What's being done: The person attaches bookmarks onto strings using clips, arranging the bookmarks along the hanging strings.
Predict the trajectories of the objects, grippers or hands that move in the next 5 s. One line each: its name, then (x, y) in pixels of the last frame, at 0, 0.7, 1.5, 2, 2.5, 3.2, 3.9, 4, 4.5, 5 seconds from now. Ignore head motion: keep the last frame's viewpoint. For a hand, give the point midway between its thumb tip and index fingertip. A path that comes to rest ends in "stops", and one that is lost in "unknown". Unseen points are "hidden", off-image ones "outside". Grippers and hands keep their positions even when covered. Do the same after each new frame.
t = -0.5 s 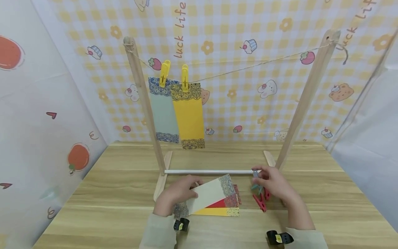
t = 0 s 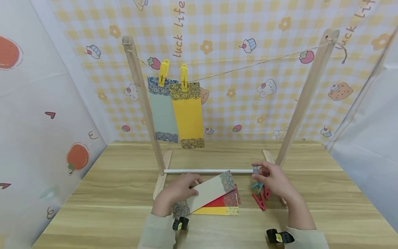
beige bookmark: (206, 193) (208, 190) (210, 185) (212, 179) (213, 173) (209, 157) (207, 141) (207, 138) (204, 124) (207, 118)
gray clip: (256, 170) (256, 167) (254, 166) (254, 164) (254, 162) (248, 154) (238, 133) (237, 128) (229, 106) (223, 85)
left hand: (199, 191) (202, 187) (202, 183) (203, 179) (201, 175) (196, 163) (193, 145) (193, 143) (190, 132) (193, 127)
right hand: (250, 171) (250, 167) (248, 169) (248, 167) (249, 165) (243, 156) (233, 135) (233, 130) (226, 108) (220, 87)

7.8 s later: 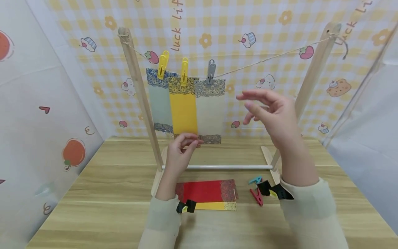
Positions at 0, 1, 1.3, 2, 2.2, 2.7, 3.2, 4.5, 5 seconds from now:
red clip: (264, 188) (264, 188) (264, 188) (265, 187) (263, 188) (263, 189) (265, 186) (263, 181) (262, 176)
left hand: (196, 140) (196, 170) (192, 175) (192, 185) (193, 187) stops
right hand: (242, 97) (262, 164) (262, 175) (262, 181) (262, 184) (261, 187) (260, 184) (259, 178) (259, 173)

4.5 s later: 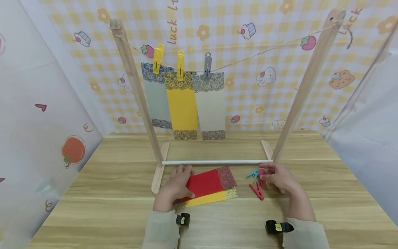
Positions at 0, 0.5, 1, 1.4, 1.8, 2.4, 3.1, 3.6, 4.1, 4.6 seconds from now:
red bookmark: (204, 184) (203, 184) (203, 184) (203, 184) (205, 184) (207, 181) (213, 156) (212, 140) (219, 123) (226, 112)
red clip: (262, 177) (262, 172) (262, 166) (263, 163) (263, 160) (256, 159) (248, 144) (246, 123) (247, 96) (246, 75)
left hand: (193, 187) (193, 185) (192, 182) (192, 182) (194, 181) (199, 178) (198, 158) (196, 144) (202, 132) (208, 123)
right hand: (259, 173) (259, 168) (259, 162) (260, 158) (260, 155) (252, 153) (246, 138) (244, 118) (245, 89) (246, 68)

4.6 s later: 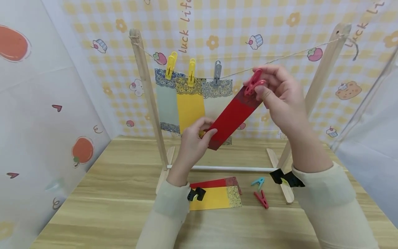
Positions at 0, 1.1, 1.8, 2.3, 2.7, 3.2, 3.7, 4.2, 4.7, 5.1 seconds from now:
red bookmark: (233, 117) (238, 113) stops
red clip: (254, 82) (249, 62) (249, 68) (245, 73) stops
left hand: (215, 127) (222, 128) (225, 126) (227, 129) (221, 134) (214, 145) (207, 163) (202, 179) (203, 192) (202, 198)
right hand: (254, 76) (250, 51) (246, 61) (240, 65) (252, 62) (268, 91) (269, 130) (266, 159) (258, 177) (257, 187)

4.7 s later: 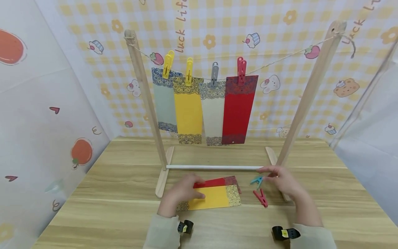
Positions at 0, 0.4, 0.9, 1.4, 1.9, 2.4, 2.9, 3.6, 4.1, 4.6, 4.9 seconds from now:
yellow bookmark: (208, 197) (208, 198) (209, 198) (209, 196) (209, 195) (208, 196) (208, 196) (209, 194) (211, 193) (215, 184) (216, 179)
light blue clip: (257, 181) (257, 183) (262, 185) (266, 192) (268, 189) (267, 181) (266, 175) (267, 171) (267, 166) (267, 163) (267, 161)
red bookmark: (211, 183) (211, 183) (211, 183) (211, 183) (211, 183) (211, 183) (209, 182) (211, 179) (214, 179) (211, 186) (209, 191)
left hand: (203, 192) (202, 198) (201, 199) (202, 199) (200, 198) (199, 198) (200, 195) (203, 195) (205, 194) (210, 188) (212, 182)
right hand: (258, 176) (257, 186) (260, 193) (267, 198) (267, 191) (264, 182) (262, 175) (263, 167) (264, 162) (264, 159) (264, 158)

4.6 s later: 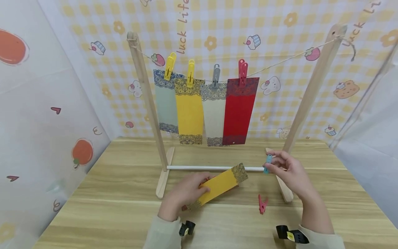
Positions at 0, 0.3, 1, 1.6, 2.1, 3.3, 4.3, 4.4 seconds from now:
yellow bookmark: (217, 185) (219, 180) (224, 169) (230, 159) (236, 151) (247, 129) (257, 122) (257, 121)
light blue clip: (268, 164) (268, 162) (266, 157) (266, 145) (267, 133) (274, 88) (276, 60) (274, 59)
left hand: (210, 188) (212, 183) (215, 176) (221, 166) (225, 159) (237, 141) (246, 135) (246, 133)
right hand: (265, 160) (265, 159) (263, 154) (265, 145) (266, 131) (276, 83) (276, 50) (274, 49)

